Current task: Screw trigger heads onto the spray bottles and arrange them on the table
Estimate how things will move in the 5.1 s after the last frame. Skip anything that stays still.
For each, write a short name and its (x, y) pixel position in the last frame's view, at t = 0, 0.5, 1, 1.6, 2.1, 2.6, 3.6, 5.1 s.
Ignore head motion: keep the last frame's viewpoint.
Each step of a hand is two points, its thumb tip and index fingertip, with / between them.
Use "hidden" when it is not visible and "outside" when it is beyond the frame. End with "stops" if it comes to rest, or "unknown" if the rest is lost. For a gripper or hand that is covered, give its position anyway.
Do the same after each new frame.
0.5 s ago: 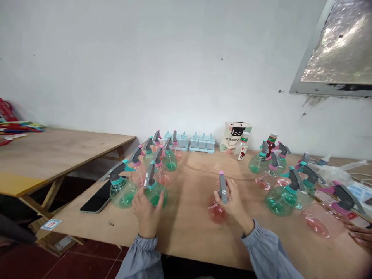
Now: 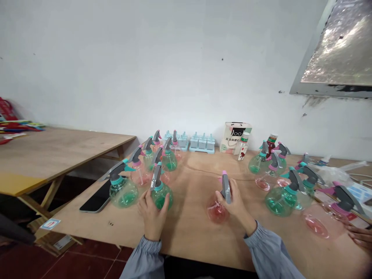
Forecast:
pink spray bottle: (219, 205) (220, 205) (219, 205) (220, 205) (222, 203) (221, 205) (223, 205) (309, 225)
green spray bottle: (160, 191) (165, 193) (167, 194) (168, 194) (168, 194) (168, 194) (169, 194) (188, 199)
left hand: (167, 194)/(153, 186) (171, 195)/(157, 187) (175, 196)/(161, 187) (175, 196)/(161, 187) (175, 196)/(161, 187) (175, 197)/(161, 187) (175, 197)/(162, 187) (191, 206)/(180, 190)
right hand: (217, 191)/(219, 180) (217, 190)/(219, 179) (217, 191)/(218, 179) (217, 191)/(218, 179) (219, 191)/(222, 184) (218, 192)/(219, 182) (222, 190)/(222, 187) unknown

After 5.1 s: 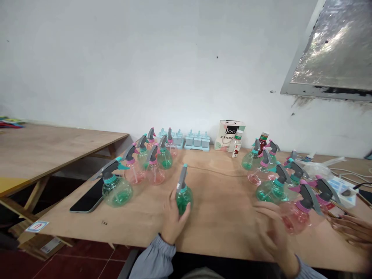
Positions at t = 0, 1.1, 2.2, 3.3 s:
green spray bottle: (184, 195) (202, 199) (202, 197) (228, 166)
pink spray bottle: (155, 170) (175, 173) (186, 175) (187, 175)
left hand: (186, 202)/(176, 187) (182, 175)/(170, 167) (192, 181)/(181, 171) (193, 182)/(183, 172)

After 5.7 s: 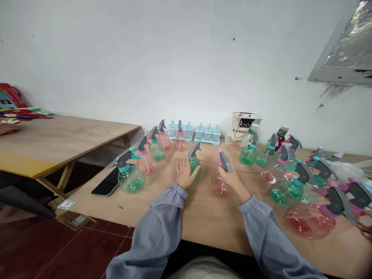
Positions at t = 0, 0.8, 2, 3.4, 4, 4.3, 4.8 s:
pink spray bottle: (221, 181) (233, 177) (261, 169) stops
green spray bottle: (194, 163) (194, 163) (213, 181) (218, 186) stops
pink spray bottle: (180, 141) (180, 141) (181, 141) (189, 164) stops
left hand: (199, 165)/(189, 156) (199, 166)/(190, 156) (195, 153)/(191, 143) (194, 170)/(195, 162) stops
right hand: (219, 166)/(217, 163) (231, 162)/(231, 159) (212, 168)/(219, 156) (215, 169)/(218, 159) (218, 171)/(219, 168) stops

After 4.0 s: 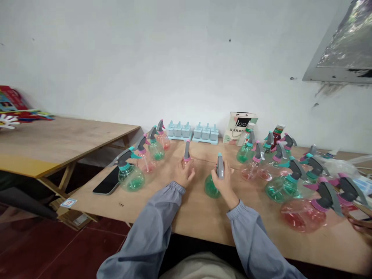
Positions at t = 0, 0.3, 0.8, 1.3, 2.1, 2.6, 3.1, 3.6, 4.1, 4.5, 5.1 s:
green spray bottle: (214, 182) (215, 182) (215, 183) (229, 183) (255, 184) stops
pink spray bottle: (187, 162) (187, 162) (186, 162) (188, 162) (194, 168) (212, 190) (211, 196) (212, 194) (211, 196) (210, 196) (217, 192)
green spray bottle: (131, 175) (131, 175) (131, 175) (131, 175) (131, 175) (131, 175) (130, 175) (175, 183) stops
left hand: (192, 169)/(192, 161) (192, 169)/(193, 161) (192, 169)/(193, 161) (192, 169)/(193, 161) (199, 177)/(201, 168) (212, 205)/(220, 193) (138, 172)/(115, 164) (179, 185)/(171, 173) stops

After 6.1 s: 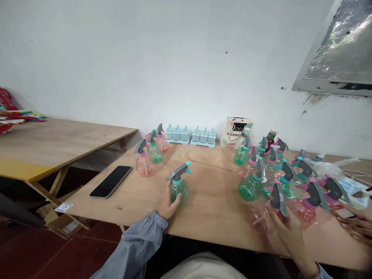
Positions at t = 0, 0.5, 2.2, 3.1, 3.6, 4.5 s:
green spray bottle: (179, 188) (182, 189) (211, 203) (212, 195) (210, 196) (219, 167)
pink spray bottle: (144, 163) (144, 163) (157, 167) (162, 168) stops
left hand: (179, 192)/(173, 178) (180, 194)/(174, 180) (166, 168)/(157, 161) (169, 169)/(160, 161) stops

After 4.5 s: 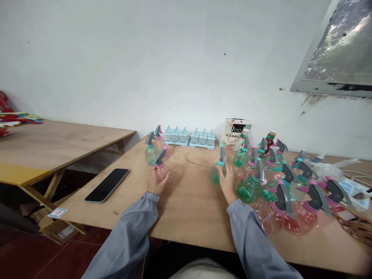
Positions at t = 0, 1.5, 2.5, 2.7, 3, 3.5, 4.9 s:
green spray bottle: (219, 170) (226, 152) stops
pink spray bottle: (161, 170) (212, 191) (212, 191) (213, 190) (214, 191) (213, 190) (229, 169)
green spray bottle: (151, 153) (153, 153) (182, 174) (182, 174) (182, 174) (182, 175) (197, 183)
left hand: (168, 172)/(160, 164) (163, 153)/(150, 148) (187, 179)/(176, 168) (187, 179)/(176, 168) (187, 179)/(176, 169) (187, 179)/(176, 169) (196, 187)/(193, 176)
right hand: (218, 166)/(221, 162) (208, 185)/(215, 171) (209, 182)/(215, 174) (211, 180)/(218, 176) (211, 180)/(217, 175) (212, 179)/(216, 172) (199, 176)/(211, 161)

